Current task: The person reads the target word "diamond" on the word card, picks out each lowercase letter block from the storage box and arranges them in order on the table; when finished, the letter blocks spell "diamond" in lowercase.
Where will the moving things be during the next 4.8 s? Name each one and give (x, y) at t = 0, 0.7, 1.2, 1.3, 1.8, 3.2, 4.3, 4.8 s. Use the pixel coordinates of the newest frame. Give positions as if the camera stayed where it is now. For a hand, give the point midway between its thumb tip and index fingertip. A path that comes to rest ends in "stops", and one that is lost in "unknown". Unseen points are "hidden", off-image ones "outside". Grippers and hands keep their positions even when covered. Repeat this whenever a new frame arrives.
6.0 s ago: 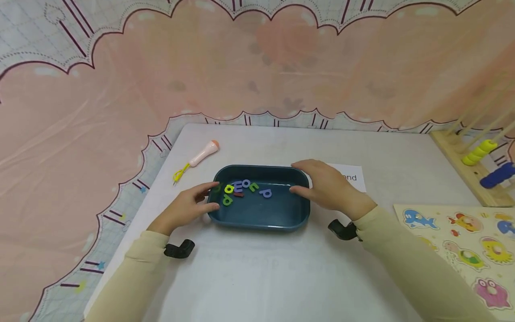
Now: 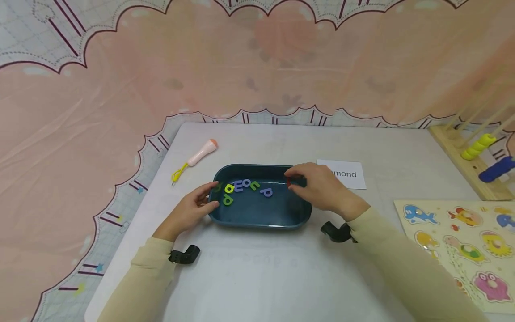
dark red letter i block: (288, 182) (325, 181) (332, 186) (332, 187) (332, 189) (330, 189) hidden hidden
right hand: (282, 182) (319, 180) (326, 184) (327, 185) (326, 189) (324, 188) (308, 181) (279, 173)

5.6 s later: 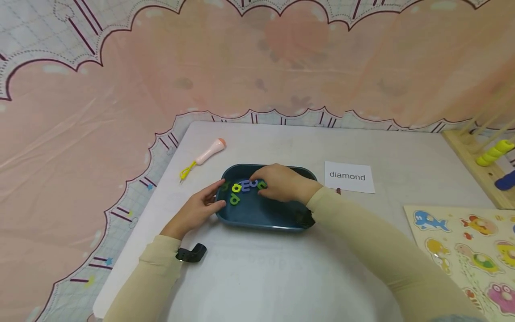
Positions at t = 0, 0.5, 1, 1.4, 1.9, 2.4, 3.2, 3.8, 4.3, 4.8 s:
green letter d block: (235, 200) (235, 200) (234, 200) (235, 201) (245, 202) (247, 202) (247, 197) (277, 181) (308, 176) (328, 178)
right hand: (249, 187) (241, 196) (234, 203) (232, 205) (241, 204) (239, 200) (240, 195) (272, 180) (305, 174) (325, 177)

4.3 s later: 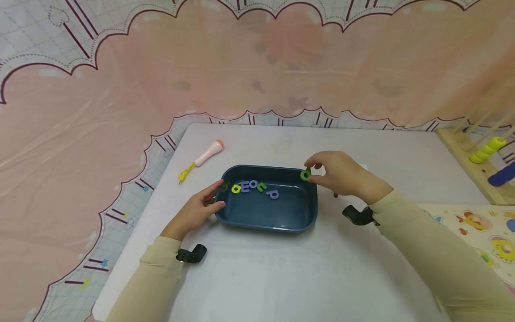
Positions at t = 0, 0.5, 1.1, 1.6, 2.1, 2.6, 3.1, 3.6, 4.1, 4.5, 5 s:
green letter d block: (305, 175) (325, 177) (328, 188) (328, 190) stops
right hand: (302, 174) (322, 177) (325, 184) (324, 189) (322, 189) (323, 190) (323, 189) (318, 172) (285, 174) (263, 179) (248, 185)

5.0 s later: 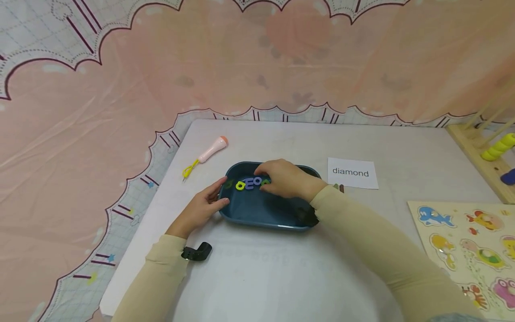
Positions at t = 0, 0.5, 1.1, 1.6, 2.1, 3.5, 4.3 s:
yellow letter a block: (241, 185) (241, 185) (240, 190) (251, 196) (251, 197) (273, 178) (323, 172)
right hand: (252, 182) (240, 191) (239, 197) (247, 200) (245, 197) (268, 179) (320, 173)

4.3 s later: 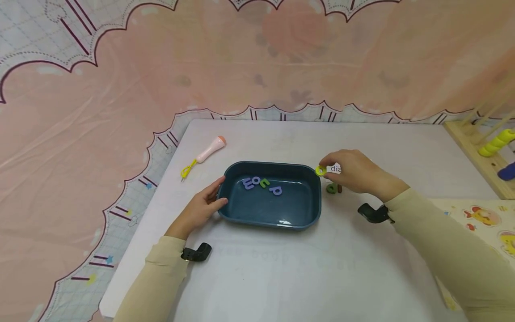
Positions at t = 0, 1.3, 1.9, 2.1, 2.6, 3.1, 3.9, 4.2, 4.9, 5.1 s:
yellow letter a block: (320, 171) (348, 187) (348, 187) (347, 188) (346, 187) (346, 186) (345, 186) (344, 187) (346, 191) hidden
right hand: (318, 172) (344, 186) (342, 187) (342, 187) (338, 186) (332, 186) (337, 187) (338, 184) (312, 168) (295, 169)

